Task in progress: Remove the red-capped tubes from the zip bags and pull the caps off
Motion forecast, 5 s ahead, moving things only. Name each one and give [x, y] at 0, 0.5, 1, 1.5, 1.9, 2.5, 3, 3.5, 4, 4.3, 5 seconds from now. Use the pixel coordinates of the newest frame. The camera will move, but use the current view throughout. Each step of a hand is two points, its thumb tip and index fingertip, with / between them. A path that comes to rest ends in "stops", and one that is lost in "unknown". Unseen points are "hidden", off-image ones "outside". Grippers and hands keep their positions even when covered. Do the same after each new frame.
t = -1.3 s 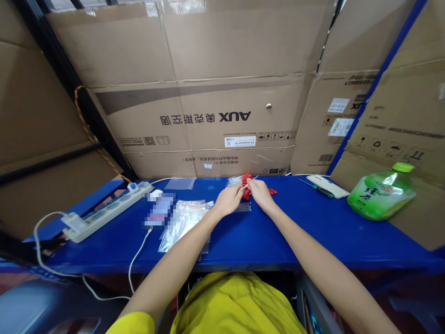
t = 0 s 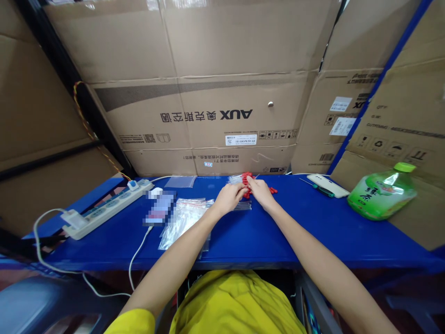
bunch of clear red-capped tubes: [247, 185] [248, 183] [247, 183] [253, 182] [251, 185] [249, 184] [249, 183] [254, 180] [254, 181] [256, 181] [242, 190]
left hand: [249, 190]/[245, 197] [246, 189]/[245, 192] [242, 187]/[242, 190] [252, 186]/[247, 196] [251, 189]/[246, 199] [246, 186]/[246, 188] [244, 188]/[245, 191] [247, 184]/[251, 187] [248, 185]/[245, 195] [243, 188]/[243, 189] [231, 178]/[232, 179]
right hand: [247, 174]/[252, 188] [247, 177]/[248, 191] [245, 176]/[245, 190] [252, 169]/[258, 184] [248, 172]/[255, 185] [252, 172]/[255, 186] [249, 176]/[249, 187] [256, 172]/[255, 185] [254, 172]/[256, 186] [258, 170]/[258, 184] [239, 197]/[240, 194]

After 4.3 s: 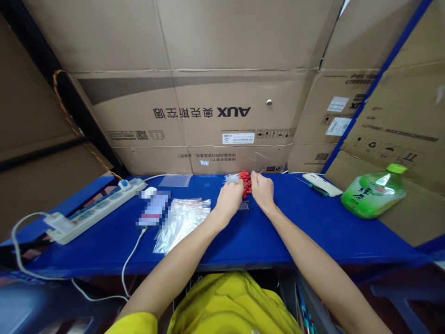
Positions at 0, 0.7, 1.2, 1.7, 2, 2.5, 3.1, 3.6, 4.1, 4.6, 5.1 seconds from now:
bunch of clear red-capped tubes: [253, 181] [239, 190] [234, 203] [233, 205] [236, 206] hidden hidden hidden hidden hidden hidden
handful of red caps: hidden [224, 175] [223, 178] [227, 179] [241, 179] [268, 176] [271, 189] [267, 190] [267, 190] hidden hidden
clear uncapped tube: hidden hidden hidden hidden hidden [243, 225] [244, 236] [246, 219] [247, 216] [241, 230] [241, 230]
left hand: [240, 188]/[240, 189] [228, 178]/[229, 179] [226, 180]/[227, 179] [230, 180]/[231, 181] [236, 182]/[235, 178] [247, 220]/[251, 200] [244, 234]/[251, 209] [238, 219]/[248, 203] [243, 211]/[248, 202] [238, 191]/[234, 190] [239, 185]/[237, 179]
right hand: [256, 170]/[255, 184] [236, 197]/[237, 194] [237, 206]/[236, 205] [237, 205]/[235, 204] [238, 191]/[237, 182] [264, 181]/[263, 177] [274, 190]/[270, 185] [274, 188]/[274, 186] [269, 180]/[267, 177] [248, 186]/[246, 183] [247, 179]/[244, 176]

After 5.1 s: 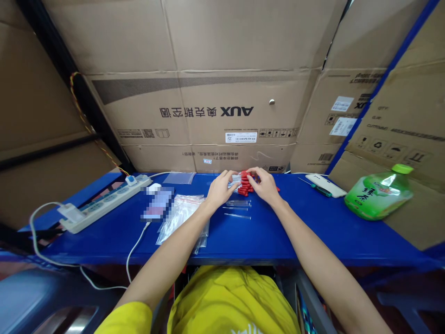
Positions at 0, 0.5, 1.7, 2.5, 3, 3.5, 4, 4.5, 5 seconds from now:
left hand: [240, 183]/[238, 177] [239, 175]/[237, 177] [240, 187]/[244, 192] [249, 188]/[246, 196] [251, 191]/[248, 200] [244, 185]/[248, 186] [243, 186]/[249, 189] [245, 180]/[243, 189] [242, 185]/[244, 189]
right hand: [249, 177]/[246, 175] [240, 182]/[238, 173] [244, 181]/[240, 181] [247, 173]/[245, 176] [244, 175]/[243, 176] [244, 177]/[241, 177] [243, 178]/[238, 177] [246, 175]/[243, 174] [243, 179]/[238, 177]

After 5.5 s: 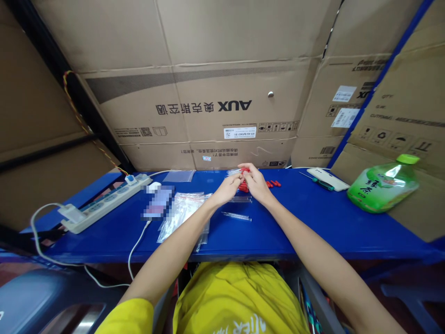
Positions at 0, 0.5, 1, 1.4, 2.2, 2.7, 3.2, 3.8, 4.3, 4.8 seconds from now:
left hand: [242, 180]/[243, 185] [245, 181]/[245, 186] [241, 181]/[245, 185] [246, 179]/[246, 189] [240, 180]/[246, 183] [248, 178]/[247, 188] [252, 187]/[248, 195] [245, 182]/[248, 186] [243, 182]/[248, 186] [249, 177]/[246, 186]
right hand: [244, 173]/[239, 167] [246, 171]/[241, 171] [242, 173]/[241, 172] [244, 173]/[246, 171] [242, 173]/[241, 171] [248, 169]/[250, 167] [246, 174]/[248, 173] [245, 173]/[241, 173] [245, 173]/[239, 175] [246, 169]/[244, 170]

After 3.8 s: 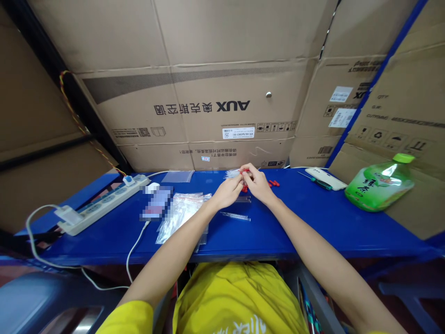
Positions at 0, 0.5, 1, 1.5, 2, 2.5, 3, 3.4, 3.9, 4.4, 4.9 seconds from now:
left hand: [243, 182]/[247, 186] [242, 182]/[246, 186] [248, 177]/[245, 187] [240, 179]/[247, 182] [244, 181]/[245, 187] [244, 180]/[248, 184] [241, 181]/[248, 184] [249, 179]/[245, 188] [251, 184]/[250, 194] [241, 177]/[237, 187] [244, 179]/[247, 181]
right hand: [244, 173]/[240, 173] [244, 173]/[238, 176] [245, 169]/[242, 170] [242, 172]/[239, 172] [244, 172]/[242, 170] [242, 173]/[241, 172] [241, 175]/[239, 172] [245, 172]/[246, 169] [245, 174]/[246, 172] [248, 169]/[249, 167] [250, 170]/[248, 168]

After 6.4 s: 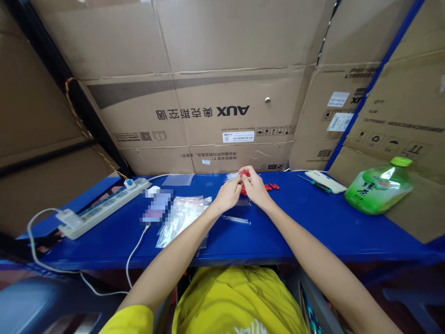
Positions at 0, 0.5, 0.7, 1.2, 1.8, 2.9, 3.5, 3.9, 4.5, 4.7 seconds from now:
bunch of clear red-capped tubes: [243, 179] [244, 179] [242, 181] [242, 180] [246, 180] [237, 188] [233, 203] stops
clear uncapped tube: [236, 220] [236, 220] [236, 220] [236, 220] [236, 220] [236, 220] [236, 220] [237, 219] [236, 208] [235, 205]
handful of red caps: hidden hidden hidden hidden hidden [216, 172] [217, 173] [216, 174] [221, 174] [224, 177]
left hand: [240, 184]/[246, 186] [245, 183]/[245, 192] [246, 183]/[242, 191] [246, 183]/[242, 190] [250, 183]/[249, 194] [220, 169]/[221, 170] [223, 171]/[221, 170] [222, 171]/[220, 172] [226, 174]/[225, 173] [230, 176]/[231, 176]
right hand: [243, 176]/[239, 173] [244, 176]/[243, 171] [242, 179]/[239, 175] [242, 178]/[237, 174] [247, 172]/[247, 169] [240, 192]/[235, 185] [237, 211]/[234, 210] [231, 217]/[234, 211] [241, 209]/[236, 207] [235, 204]/[238, 197]

